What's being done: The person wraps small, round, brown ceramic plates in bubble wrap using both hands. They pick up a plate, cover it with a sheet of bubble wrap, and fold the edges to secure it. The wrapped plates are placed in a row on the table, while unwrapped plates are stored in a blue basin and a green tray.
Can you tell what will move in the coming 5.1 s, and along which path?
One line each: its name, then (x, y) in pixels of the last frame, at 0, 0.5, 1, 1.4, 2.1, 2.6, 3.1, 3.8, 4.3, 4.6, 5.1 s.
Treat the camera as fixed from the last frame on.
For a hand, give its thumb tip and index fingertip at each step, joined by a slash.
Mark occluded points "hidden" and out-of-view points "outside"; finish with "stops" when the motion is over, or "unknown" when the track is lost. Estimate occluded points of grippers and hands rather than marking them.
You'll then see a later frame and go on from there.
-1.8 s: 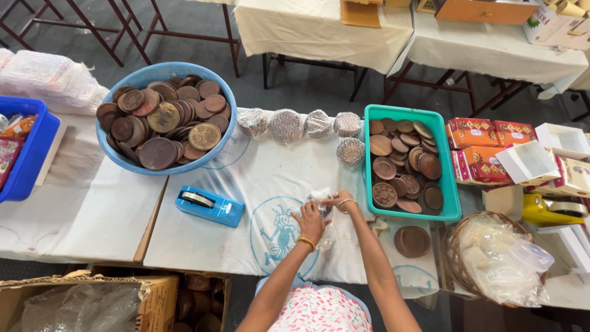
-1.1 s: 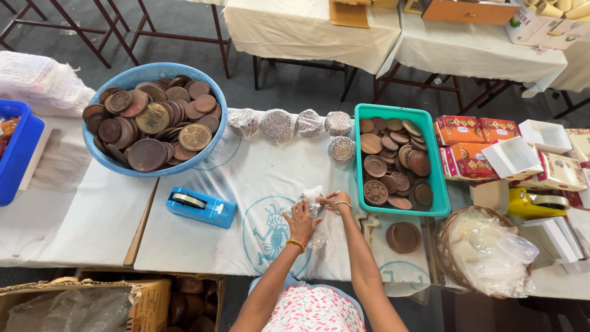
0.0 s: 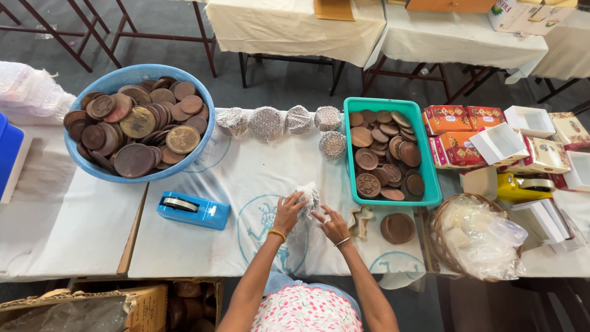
left hand: (296, 208)/(307, 201) (302, 217)/(305, 206) (305, 215)/(304, 207) (309, 218)/(302, 209) (303, 205)/(300, 200) (302, 201)/(299, 194) (305, 202)/(302, 196) (305, 201)/(294, 188) stops
right hand: (321, 223)/(313, 208) (314, 221)/(312, 211) (313, 220)/(310, 216) (311, 203)/(318, 198) (314, 197)/(321, 196) (308, 207)/(309, 198) (307, 201)/(311, 195) (309, 198)/(314, 192) (305, 198)/(315, 195) stops

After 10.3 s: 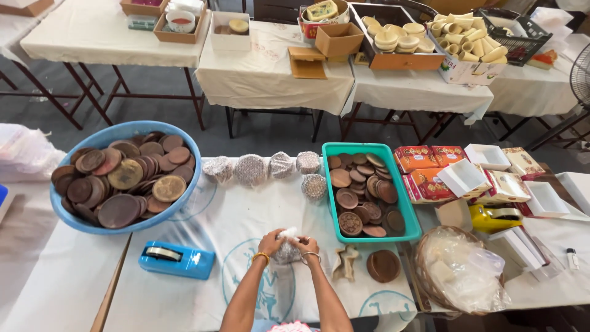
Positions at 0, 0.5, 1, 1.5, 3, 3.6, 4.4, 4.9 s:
left hand: (286, 238)/(285, 229) (274, 249)/(263, 244) (279, 243)/(275, 229) (283, 247)/(281, 231) (294, 257)/(289, 236) stops
right hand: (289, 241)/(295, 239) (286, 239)/(293, 236) (288, 239)/(292, 244) (287, 241)/(291, 248) (191, 256)/(201, 253) (224, 261)/(232, 263) (223, 259)/(228, 259) (245, 235)/(250, 233)

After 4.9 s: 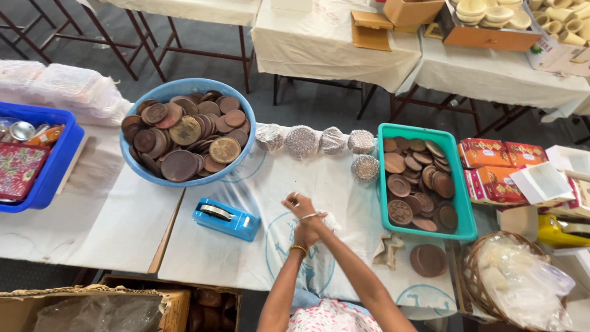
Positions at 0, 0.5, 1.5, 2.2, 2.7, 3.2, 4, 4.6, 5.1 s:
bubble-wrapped brown dish: (324, 223) (324, 223) (320, 225) (326, 223) (326, 223) (326, 224) (322, 226) (327, 231) (324, 235)
left hand: (327, 230)/(327, 214) (328, 232)/(326, 212) (329, 232)/(326, 213) (330, 234)/(327, 214) (329, 234)/(327, 213) (330, 234)/(328, 214) (326, 239)/(307, 214) (316, 235)/(317, 231) (321, 231)/(314, 228)
right hand: (282, 202)/(287, 201) (332, 205)/(333, 208) (324, 227)/(336, 211) (348, 206)/(353, 208) (333, 228)/(337, 219) (332, 230)/(335, 221) (322, 229)/(334, 223) (324, 237)/(335, 221) (340, 248)/(327, 240)

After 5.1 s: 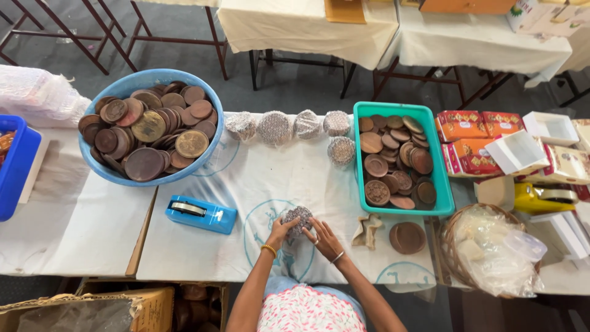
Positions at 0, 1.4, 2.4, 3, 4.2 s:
bubble-wrapped brown dish: (298, 222) (317, 142) (315, 147) (311, 151) (311, 151)
left hand: (298, 218)/(293, 215) (311, 153)/(302, 152) (311, 155)/(298, 156) (298, 250)/(299, 229) outside
right hand: (318, 233)/(303, 226) (330, 232)/(334, 225) (329, 232)/(333, 226) (331, 238)/(336, 231) (331, 231)/(333, 226)

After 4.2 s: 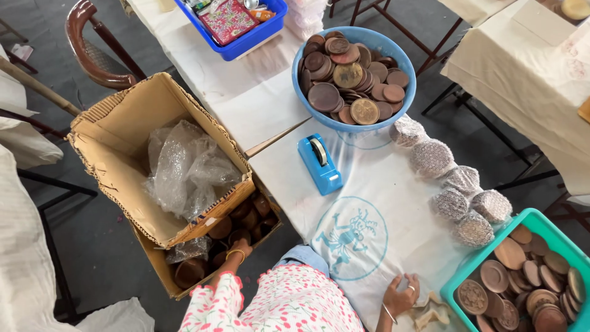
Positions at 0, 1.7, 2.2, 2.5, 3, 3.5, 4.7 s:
small brown bowl: hidden hidden (396, 209) (401, 213) (421, 226) (404, 233) (427, 234)
beige wiping cloth: (430, 312) (430, 312) (431, 299) (431, 306) (426, 220) (441, 224) (440, 253)
right hand: (400, 275)/(407, 274) (390, 276)/(400, 276) (404, 285)/(424, 286) (413, 303)/(420, 296) (408, 235)/(414, 229) (406, 230)/(434, 220) (430, 251)/(439, 243)

